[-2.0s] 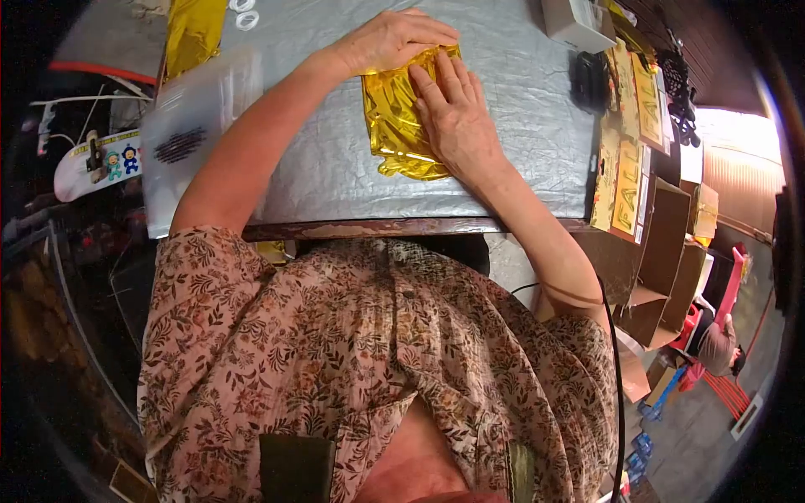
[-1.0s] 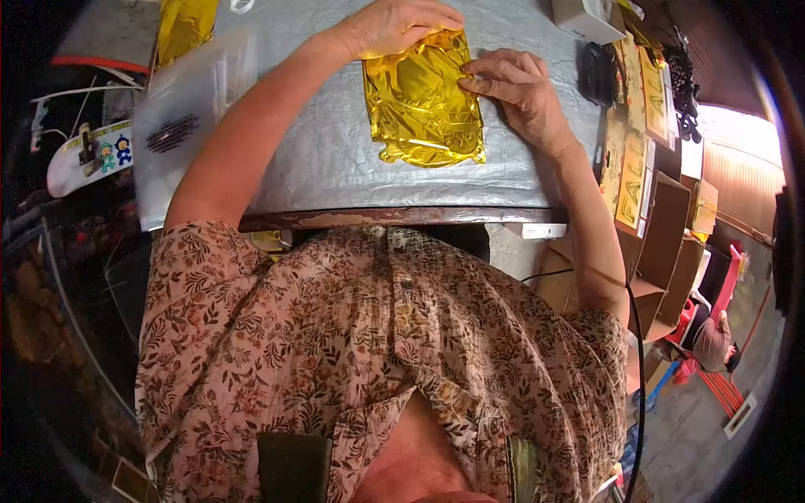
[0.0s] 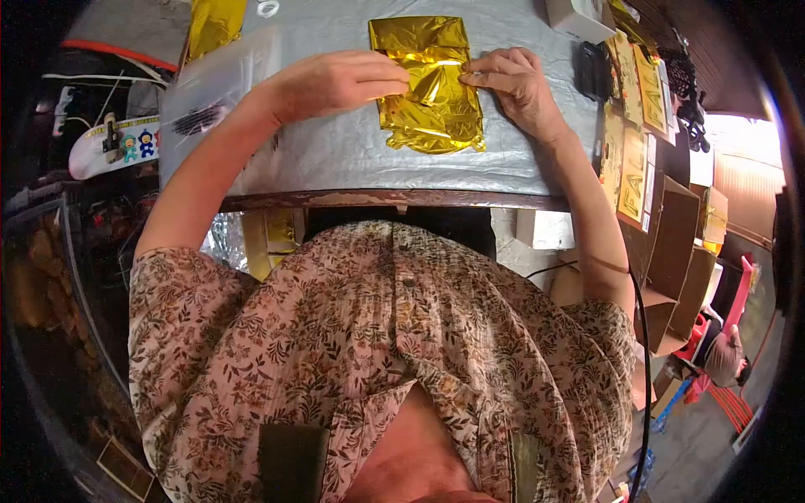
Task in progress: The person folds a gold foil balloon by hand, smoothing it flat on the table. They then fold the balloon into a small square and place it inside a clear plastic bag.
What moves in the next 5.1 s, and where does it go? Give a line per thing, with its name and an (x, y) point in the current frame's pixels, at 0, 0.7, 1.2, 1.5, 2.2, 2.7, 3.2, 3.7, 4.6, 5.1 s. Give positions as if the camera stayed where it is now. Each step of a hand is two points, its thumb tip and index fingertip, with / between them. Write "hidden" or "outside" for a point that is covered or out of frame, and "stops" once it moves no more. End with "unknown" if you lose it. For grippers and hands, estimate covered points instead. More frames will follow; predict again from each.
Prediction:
gold foil balloon: (425, 83) (425, 66) (425, 73) (424, 68) (421, 54) (421, 53) (423, 55) (418, 56) (432, 60) (432, 59)
left hand: (369, 91)/(400, 86) (389, 99)/(407, 78) (392, 98)/(401, 74) (385, 103)/(383, 87) (388, 83)/(369, 83) (389, 83)/(368, 87) (388, 86)/(370, 88) (386, 86)/(360, 95) (437, 85)/(444, 39) (438, 86)/(448, 41)
right hand: (489, 83)/(466, 78) (488, 86)/(471, 74) (487, 90)/(471, 73) (485, 89)/(471, 73) (473, 82)/(473, 77) stops

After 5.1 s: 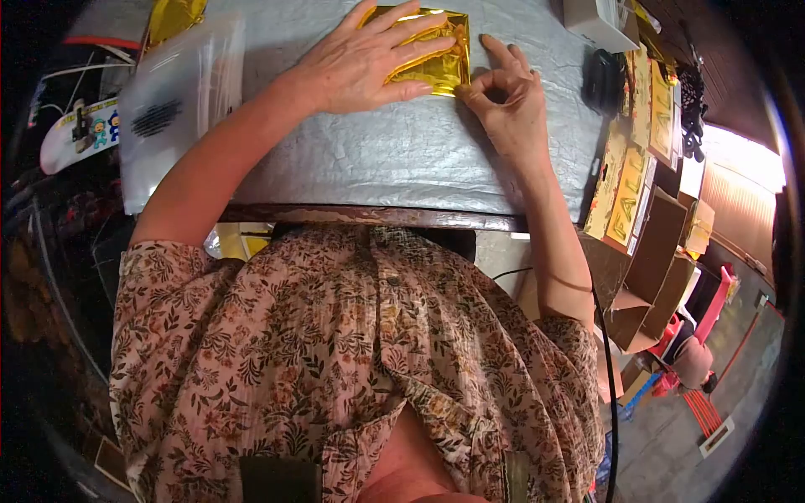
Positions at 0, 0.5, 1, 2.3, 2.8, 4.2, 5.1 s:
gold foil balloon: (421, 53) (431, 56) (413, 83) (415, 66) (413, 67) (396, 75) (404, 82)
left hand: (425, 88)/(444, 33) (432, 64)/(459, 1) (384, 141)/(402, 124) (395, 110)/(373, 108) (393, 109)/(375, 105) (354, 136)/(344, 99) (406, 120)/(432, 66)
right hand: (465, 90)/(471, 92) (465, 102)/(469, 96) (445, 129)/(448, 98) (434, 115)/(443, 111) (430, 135)/(414, 114) (447, 124)/(451, 114) (445, 120)/(452, 116)

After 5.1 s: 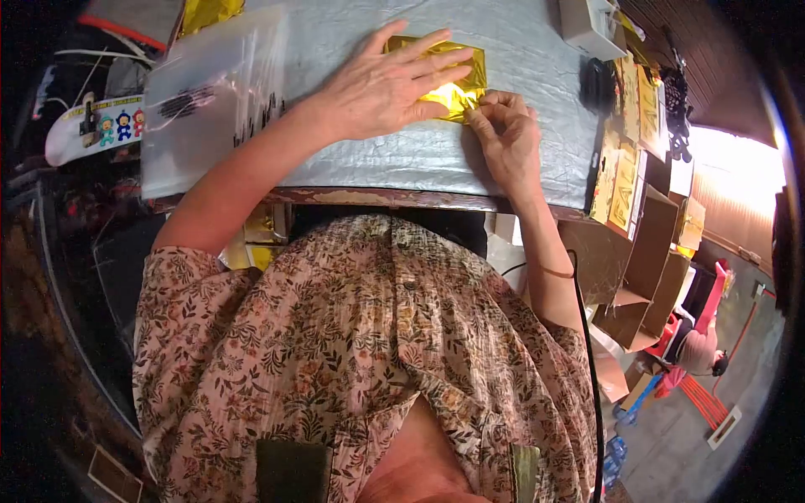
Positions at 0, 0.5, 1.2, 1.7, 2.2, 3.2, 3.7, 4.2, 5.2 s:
left hand: (442, 111)/(465, 67) (437, 113)/(459, 68) (437, 115)/(457, 67) (437, 114)/(456, 66) (437, 115)/(458, 67) (440, 115)/(458, 67) (425, 109)/(452, 71) (422, 113)/(447, 73) (458, 92)/(488, 72)
right hand: (471, 116)/(475, 114) (480, 125)/(486, 122) (461, 121)/(490, 78) (455, 120)/(476, 79) (452, 122)/(466, 84) (456, 121)/(455, 91) stops

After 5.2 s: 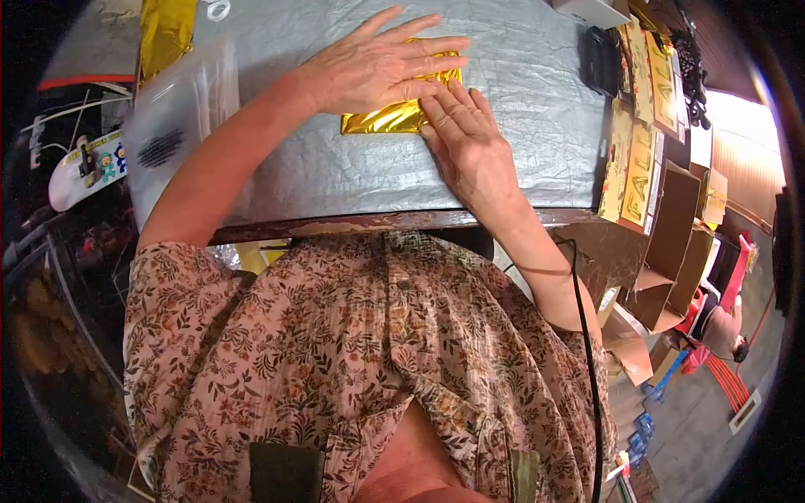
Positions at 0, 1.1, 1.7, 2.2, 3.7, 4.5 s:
gold foil balloon: (402, 93) (398, 89) (397, 89) (396, 93) (402, 91) (404, 124)
left hand: (429, 91)/(462, 61) (455, 28)/outside (423, 85)/(454, 52) (421, 86)/(447, 47) (365, 137)/(394, 118) (264, 113)/(284, 35)
right hand: (427, 130)/(425, 97) (427, 130)/(425, 95) (428, 129)/(422, 95) (439, 142)/(412, 119) (455, 145)/(419, 126) (474, 143)/(465, 132)

